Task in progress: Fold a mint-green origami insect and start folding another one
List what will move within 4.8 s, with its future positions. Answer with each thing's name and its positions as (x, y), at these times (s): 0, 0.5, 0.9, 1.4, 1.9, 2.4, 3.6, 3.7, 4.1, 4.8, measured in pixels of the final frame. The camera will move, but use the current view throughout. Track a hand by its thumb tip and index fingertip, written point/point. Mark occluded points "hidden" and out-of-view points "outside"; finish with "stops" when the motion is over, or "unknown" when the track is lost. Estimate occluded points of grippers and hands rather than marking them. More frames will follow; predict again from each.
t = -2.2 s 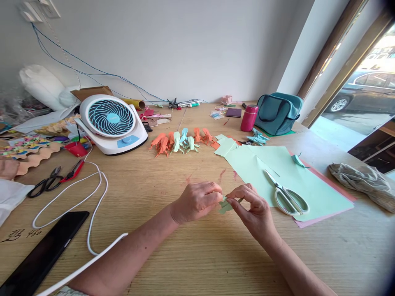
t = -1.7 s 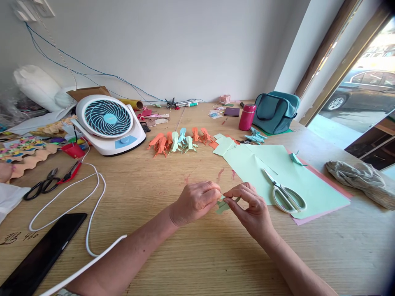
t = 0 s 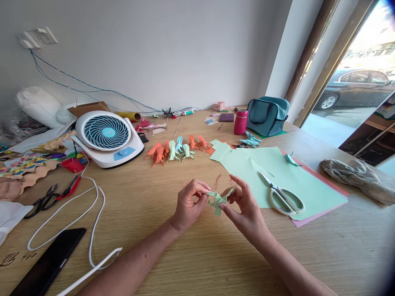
mint-green origami insect: (218, 201) (221, 208) (222, 210) (222, 211) (223, 212) (223, 212) (223, 216) stops
left hand: (209, 193)/(209, 195) (213, 201)/(216, 205) (213, 203)/(218, 206) (214, 205)/(218, 207) (214, 205)/(219, 207) (215, 206)/(220, 209) (219, 214)/(214, 207) (219, 214)/(214, 207) (217, 217)/(213, 208) (214, 214)/(215, 208)
right hand: (222, 202)/(232, 177) (220, 203)/(220, 204) (221, 204)/(221, 207) (221, 205)/(221, 208) (222, 206)/(221, 207) (222, 205)/(221, 207) (219, 214)/(219, 217) (219, 215)/(219, 217) (218, 217)/(218, 218) (220, 213)/(221, 216)

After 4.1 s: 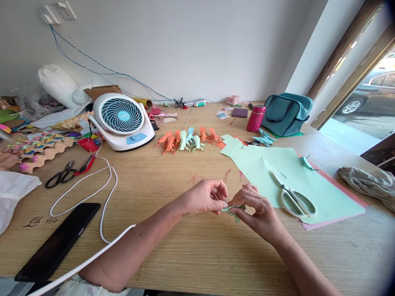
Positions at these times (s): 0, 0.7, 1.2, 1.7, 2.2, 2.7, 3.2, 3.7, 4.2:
mint-green origami insect: (234, 210) (236, 208) (236, 208) (236, 209) (236, 210) (237, 209) (240, 206) stops
left hand: (229, 209)/(225, 200) (225, 206)/(228, 200) (228, 204)/(227, 199) (229, 207)/(227, 201) (227, 206)/(226, 201) (229, 206)/(226, 198) (231, 205)/(230, 205) (231, 201)/(233, 205) (233, 199)/(237, 204)
right hand: (229, 208)/(228, 210) (231, 205)/(231, 208) (232, 205)/(232, 208) (231, 208)/(232, 211) (231, 207)/(232, 209) (232, 206)/(232, 208) (234, 201)/(234, 206) (237, 198)/(238, 204) (238, 198)/(237, 203)

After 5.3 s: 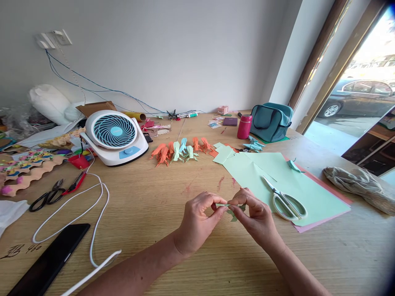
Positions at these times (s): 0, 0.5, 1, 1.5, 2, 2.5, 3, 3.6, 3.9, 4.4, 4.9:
left hand: (225, 207)/(227, 206) (224, 205)/(224, 204) (224, 206)/(219, 202) (220, 208)/(218, 200) (220, 208)/(221, 198) (221, 209)/(221, 199) (223, 211)/(218, 199) (223, 208)/(223, 201) (223, 207)/(228, 211) stops

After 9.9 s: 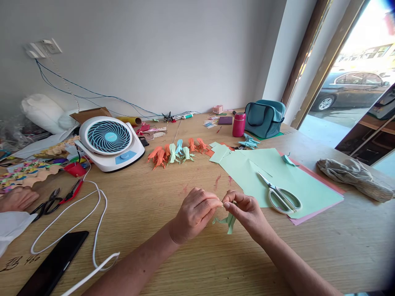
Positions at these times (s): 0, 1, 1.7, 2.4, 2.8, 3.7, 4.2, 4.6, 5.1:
mint-green origami insect: (229, 218) (229, 216) (229, 216) (230, 217) (227, 213) (225, 214) (226, 210) (222, 202) (217, 191)
left hand: (214, 204)/(223, 206) (216, 206)/(221, 207) (222, 206)/(222, 205) (220, 204)/(219, 208) (220, 203)/(219, 202) (220, 201)/(218, 208) (220, 198)/(218, 197) (223, 199)/(230, 220) (218, 193)/(217, 202)
right hand: (224, 202)/(224, 210) (224, 202)/(226, 210) (224, 201)/(226, 209) (225, 201)/(224, 207) (224, 201)/(224, 205) (222, 202)/(224, 207) (227, 197)/(227, 199) (229, 202)/(225, 205) (234, 211)/(229, 210)

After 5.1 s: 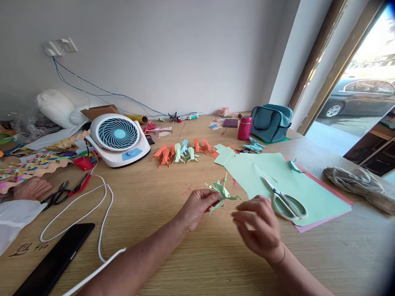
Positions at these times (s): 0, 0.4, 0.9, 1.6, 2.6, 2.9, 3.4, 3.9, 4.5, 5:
mint-green origami insect: (222, 192) (225, 200) (223, 198) (221, 198) (222, 198) (223, 199) (224, 200) (222, 198) (190, 178) (184, 174)
left hand: (224, 194)/(222, 203) (228, 203)/(221, 210) (226, 202)/(219, 209) (227, 202)/(220, 203) (220, 197)/(218, 202) (222, 199)/(220, 204) (223, 201)/(219, 208) (226, 201)/(222, 204) (193, 177)/(190, 182) (184, 174)/(180, 174)
right hand: (240, 212)/(235, 211) (229, 202)/(229, 208) (224, 203)/(230, 212) (223, 201)/(228, 208) (224, 199)/(227, 206) (226, 198)/(228, 206) (227, 199)/(231, 209) (225, 199)/(229, 208) (226, 196)/(224, 194) (224, 202)/(222, 203)

